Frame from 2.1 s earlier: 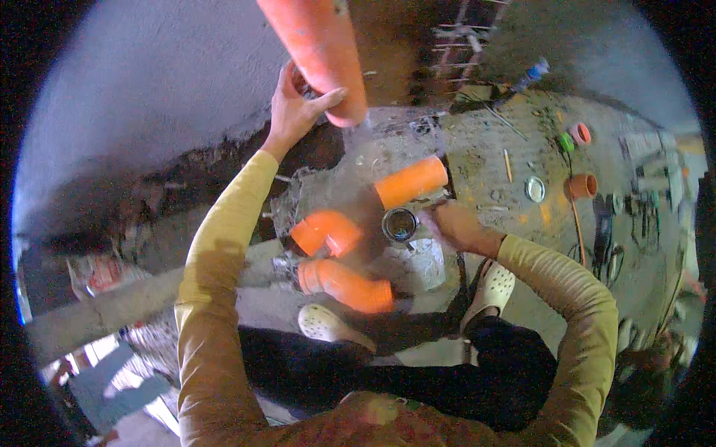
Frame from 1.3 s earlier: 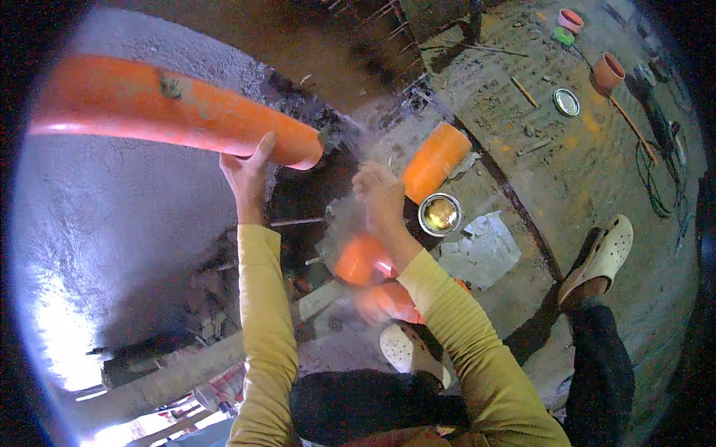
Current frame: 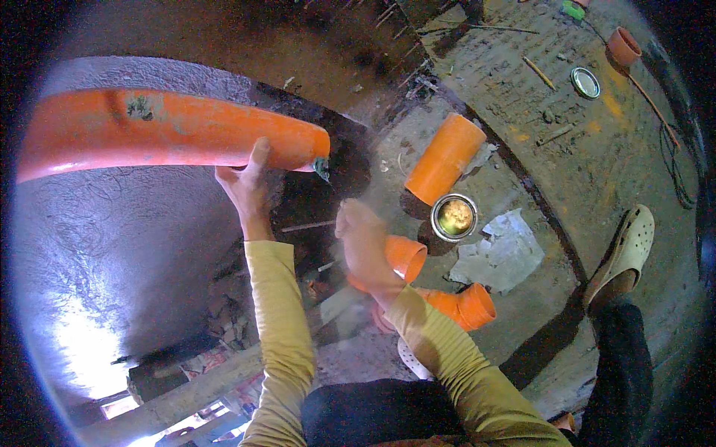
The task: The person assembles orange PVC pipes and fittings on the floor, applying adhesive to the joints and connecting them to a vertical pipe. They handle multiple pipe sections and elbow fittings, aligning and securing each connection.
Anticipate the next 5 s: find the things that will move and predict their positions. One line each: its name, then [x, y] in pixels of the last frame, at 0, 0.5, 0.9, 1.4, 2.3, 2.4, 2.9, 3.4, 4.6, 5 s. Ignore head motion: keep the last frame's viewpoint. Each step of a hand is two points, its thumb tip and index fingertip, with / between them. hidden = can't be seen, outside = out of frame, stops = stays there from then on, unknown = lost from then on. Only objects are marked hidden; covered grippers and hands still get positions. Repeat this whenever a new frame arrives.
long orange PVC pipe: [173, 130] [175, 129] [176, 134] [176, 141] [175, 140] [172, 149] [173, 128] [182, 133] [244, 118] [186, 141]
wire-handled glue dauber: [328, 180] [328, 172] [331, 185] [338, 137] [338, 127] [332, 142] [334, 172] [319, 182] [335, 178] [354, 137]
left hand: [265, 139]/[237, 126] [268, 139]/[239, 127] [270, 145]/[237, 130] [265, 150]/[233, 136] [262, 153]/[228, 138] [261, 156]/[227, 141] [267, 143]/[240, 129] [279, 144]/[251, 123] [287, 140]/[249, 116] [278, 159]/[251, 140]
right hand: [346, 206]/[342, 212] [343, 199]/[335, 205] [333, 185]/[328, 185] [354, 140]/[350, 139] [367, 147]/[357, 128] [370, 159]/[360, 140] [354, 205]/[355, 197] [349, 201]/[346, 189] [372, 187]/[371, 180] [380, 133]/[382, 130]

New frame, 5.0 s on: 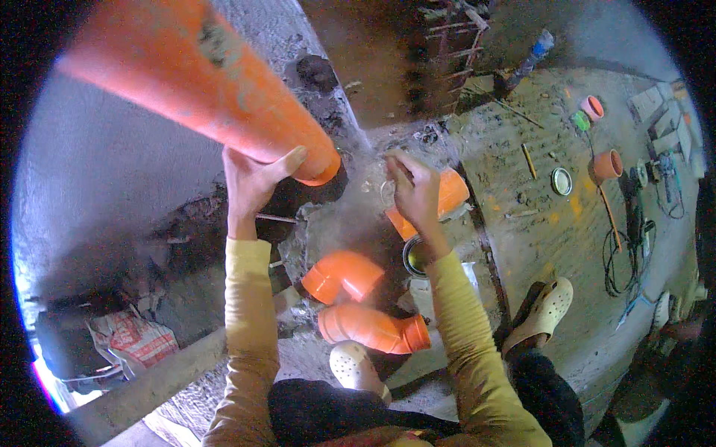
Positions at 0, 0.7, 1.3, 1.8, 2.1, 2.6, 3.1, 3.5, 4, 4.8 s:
long orange PVC pipe: [207, 84] [306, 33] [287, 71] [180, 166] [160, 210] [163, 187] [208, 144] [186, 155] [174, 163] [158, 193]
wire-handled glue dauber: [360, 154] [362, 181] [363, 204] [341, 165] [310, 166] [364, 166] [402, 217] [424, 248] [352, 165] [299, 163]
left hand: [301, 152]/[273, 116] [337, 148]/[290, 96] [321, 150]/[283, 101] [284, 208]/[252, 171] [265, 219]/[234, 186] [261, 213]/[232, 179] [286, 185]/[252, 151] [280, 190]/[240, 161] [273, 199]/[246, 175] [267, 228]/[243, 200]
right hand: [388, 162]/[387, 158] [391, 183]/[389, 187] [382, 229]/[379, 224] [384, 154]/[377, 147] [331, 158]/[317, 149] [406, 159]/[389, 147] [443, 256]/[434, 250] [440, 241]/[439, 239] [388, 147]/[387, 159] [321, 157]/[301, 153]

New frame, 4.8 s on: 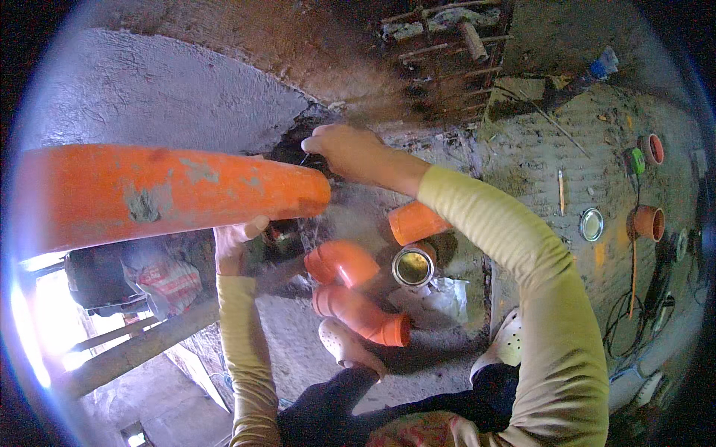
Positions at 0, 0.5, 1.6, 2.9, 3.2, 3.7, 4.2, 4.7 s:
long orange PVC pipe: [173, 190] [173, 153] [239, 6] [203, 112] [188, 94] [187, 94] [180, 107] [217, 103]
wire-handled glue dauber: [304, 160] [338, 144] hidden [348, 135] [358, 175] [354, 189] [335, 128] [418, 266]
left hand: [265, 223]/[250, 191] [272, 194]/[252, 155] [306, 168]/[295, 82] [267, 190]/[248, 111] [268, 173]/[248, 105] [268, 171]/[247, 104] [262, 182]/[246, 116] [268, 161]/[241, 97]
right hand: [327, 156]/[308, 149] [383, 161]/[368, 143] [326, 188]/[323, 181] [372, 132]/[365, 122] [394, 198]/[386, 179] [381, 208]/[372, 190] [359, 133]/[351, 121] [440, 261]/[435, 250]

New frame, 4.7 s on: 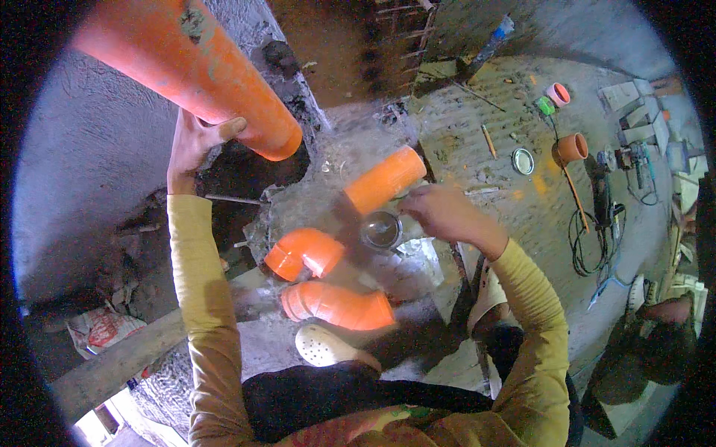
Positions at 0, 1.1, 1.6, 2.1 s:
long orange PVC pipe: [196, 69] [217, 67] [213, 53] [172, 44]
short orange PVC pipe section: [385, 180] [407, 149] [403, 126] [298, 172]
left hand: [242, 122]/[213, 73] [253, 119]/[229, 69] [259, 112]/[238, 63] [229, 102]/[217, 71]
right hand: [408, 211]/[399, 203] [411, 172]/[413, 159] [386, 151]/[407, 116] [282, 200]/[299, 161]

